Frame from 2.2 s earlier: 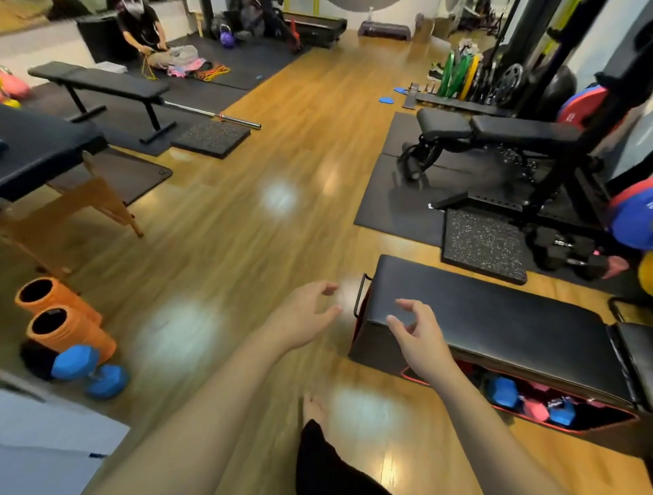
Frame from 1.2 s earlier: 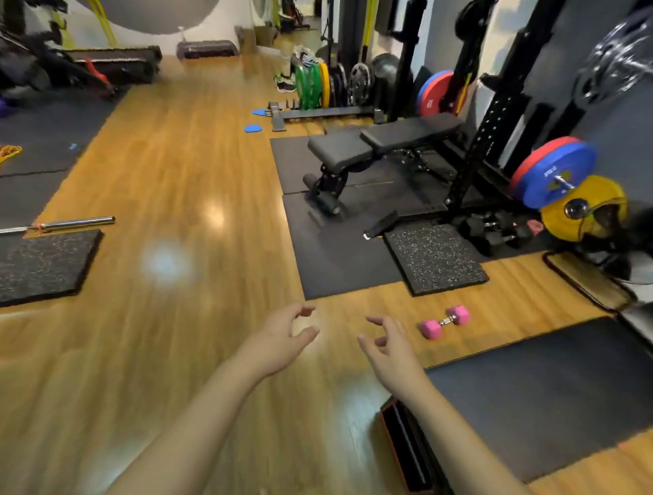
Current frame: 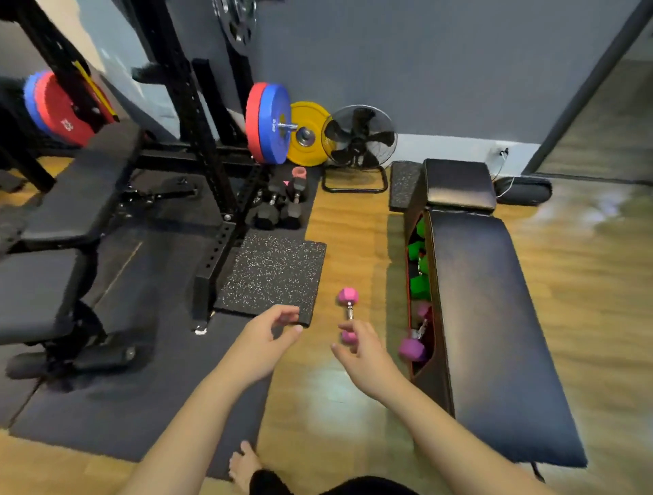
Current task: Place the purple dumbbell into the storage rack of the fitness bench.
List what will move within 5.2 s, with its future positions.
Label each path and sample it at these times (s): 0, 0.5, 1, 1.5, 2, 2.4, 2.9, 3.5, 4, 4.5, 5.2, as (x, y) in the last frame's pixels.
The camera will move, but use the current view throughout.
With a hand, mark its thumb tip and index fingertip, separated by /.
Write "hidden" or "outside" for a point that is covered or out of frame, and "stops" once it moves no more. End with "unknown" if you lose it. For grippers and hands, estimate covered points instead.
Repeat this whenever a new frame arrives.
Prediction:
larger purple dumbbell: (349, 314) (349, 314) (349, 314) (349, 314) (349, 314) (349, 314) (351, 313) (358, 314) (417, 312) (438, 318) (438, 317)
left hand: (298, 329)/(302, 312) (298, 266)/(306, 256) (351, 203)/(358, 199) (380, 190)/(388, 191) (379, 264)/(384, 267) (362, 296)/(369, 297) (344, 302)/(360, 295) (352, 301)/(368, 296) (410, 299)/(424, 292) (433, 306)/(437, 302) (430, 309)/(450, 291)
right hand: (332, 342)/(338, 326) (346, 306)/(360, 300) (377, 222)/(388, 222) (394, 216)/(404, 216) (386, 279)/(393, 283) (366, 310)/(371, 314) (354, 320)/(363, 337) (357, 322)/(369, 336) (414, 326)/(426, 342) (439, 325)/(450, 347) (434, 329)/(451, 352)

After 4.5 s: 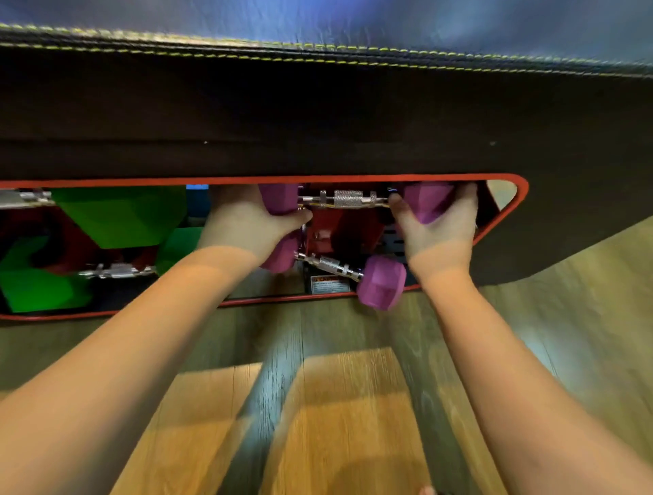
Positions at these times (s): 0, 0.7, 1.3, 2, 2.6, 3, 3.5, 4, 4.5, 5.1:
left hand: (311, 210)/(281, 205) (314, 222)/(253, 152) (313, 223)/(261, 151) (315, 222)/(269, 148) (315, 223)/(261, 147) (316, 222)/(263, 149) (317, 222)/(263, 148) (315, 222)/(261, 154) (317, 225)/(259, 147) (299, 271)/(233, 219)
right hand: (390, 187)/(438, 170) (376, 215)/(452, 168) (380, 219)/(456, 165) (379, 219)/(461, 165) (379, 219)/(453, 162) (378, 219)/(453, 163) (379, 219)/(446, 166) (376, 219)/(444, 167) (377, 218)/(447, 166) (354, 284)/(430, 252)

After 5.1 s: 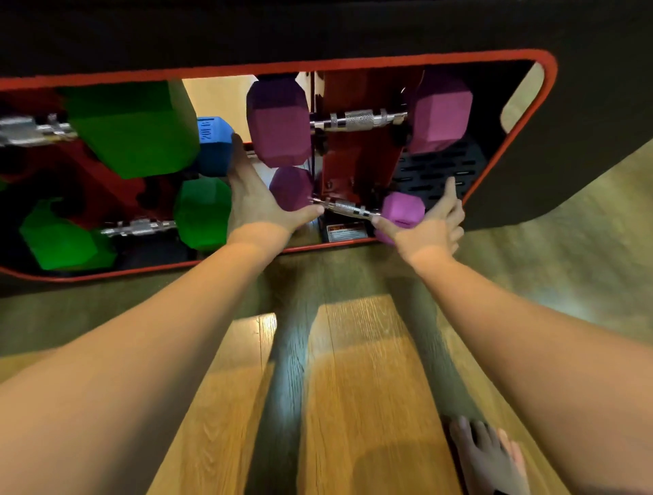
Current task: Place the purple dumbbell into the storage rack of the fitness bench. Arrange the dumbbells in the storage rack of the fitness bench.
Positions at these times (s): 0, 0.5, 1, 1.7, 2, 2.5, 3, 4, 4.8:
smaller purple dumbbell: (346, 208) (349, 209) (348, 209) (352, 198) (352, 199) (349, 199) (349, 200) (356, 229) (356, 229)
left hand: (317, 205)/(246, 157) (316, 203)/(284, 178) (309, 195)/(283, 176) (331, 215)/(286, 168) (330, 219)/(299, 165) (327, 220)/(296, 176) (326, 220)/(298, 177) (388, 12)/(311, 45) unknown
right hand: (374, 217)/(451, 178) (373, 225)/(414, 214) (376, 225)/(411, 215) (373, 218)/(415, 164) (371, 212)/(415, 160) (374, 210)/(413, 160) (375, 211)/(414, 162) (520, 36)/(525, 80) unknown

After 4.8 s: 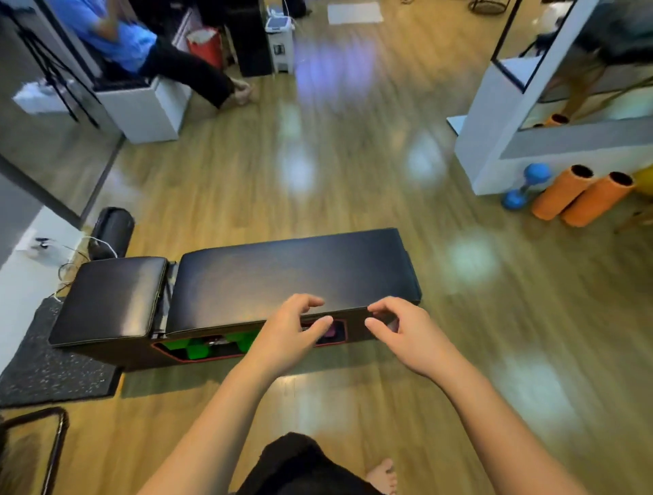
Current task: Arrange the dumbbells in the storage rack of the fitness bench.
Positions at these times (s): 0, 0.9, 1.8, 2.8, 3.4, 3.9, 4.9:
left hand: (330, 315)/(324, 300) (447, 174)/(439, 171) (402, 113)/(388, 114) (292, 75)/(284, 83) (234, 104)/(231, 112) (192, 126)/(192, 136) (227, 268)/(239, 276)
right hand: (368, 320)/(367, 312) (477, 166)/(472, 166) (414, 88)/(405, 91) (287, 66)/(280, 73) (226, 77)/(221, 86) (181, 108)/(179, 117) (221, 272)/(222, 271)

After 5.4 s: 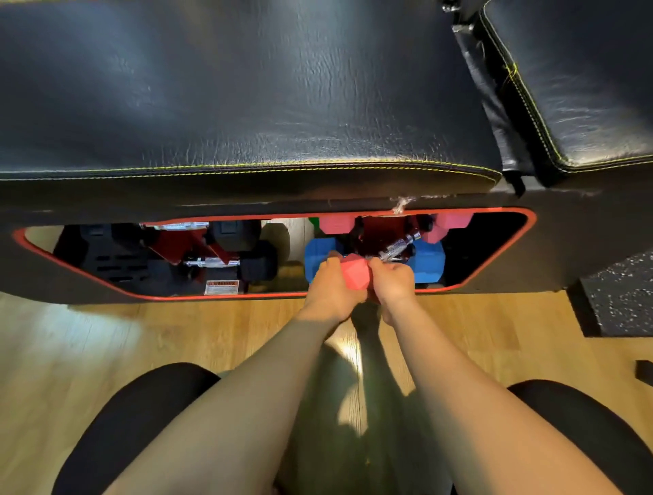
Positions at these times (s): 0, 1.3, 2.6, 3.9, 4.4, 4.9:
small pink dumbbell: (394, 251) (382, 237) stops
left hand: (367, 293)/(347, 268) (361, 252)/(338, 252) (362, 256)/(337, 258) (370, 224)/(344, 242) stops
right hand: (370, 262)/(373, 277) (403, 250)/(444, 234) (407, 249)/(444, 234) (415, 214)/(456, 218) (419, 219)/(470, 212) (418, 221)/(464, 211)

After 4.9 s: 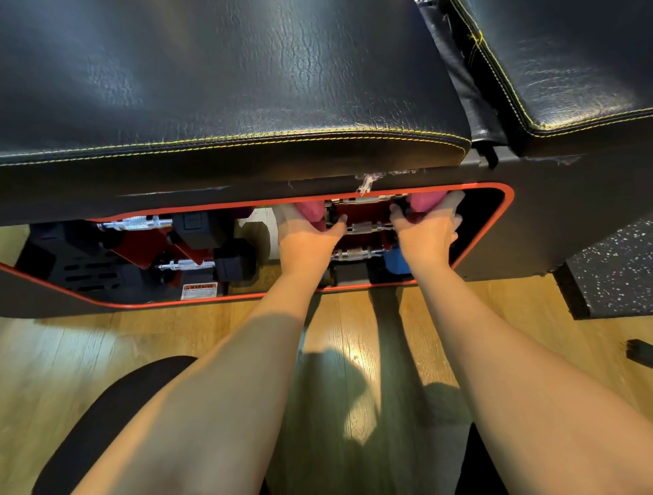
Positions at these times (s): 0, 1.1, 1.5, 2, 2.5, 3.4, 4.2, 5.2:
left hand: (342, 212)/(317, 236) (259, 264)/(240, 254) (105, 251)/(5, 242) (110, 236)/(27, 223) (153, 278)/(96, 271) (245, 301)/(221, 302) (340, 265)/(304, 255) (337, 265)/(305, 254)
right hand: (395, 207)/(443, 194) (264, 266)/(268, 270) (160, 238)/(209, 253) (160, 235)/(220, 244) (213, 279)/(254, 257) (292, 272)/(305, 292) (378, 264)/(424, 243) (378, 263)/(428, 237)

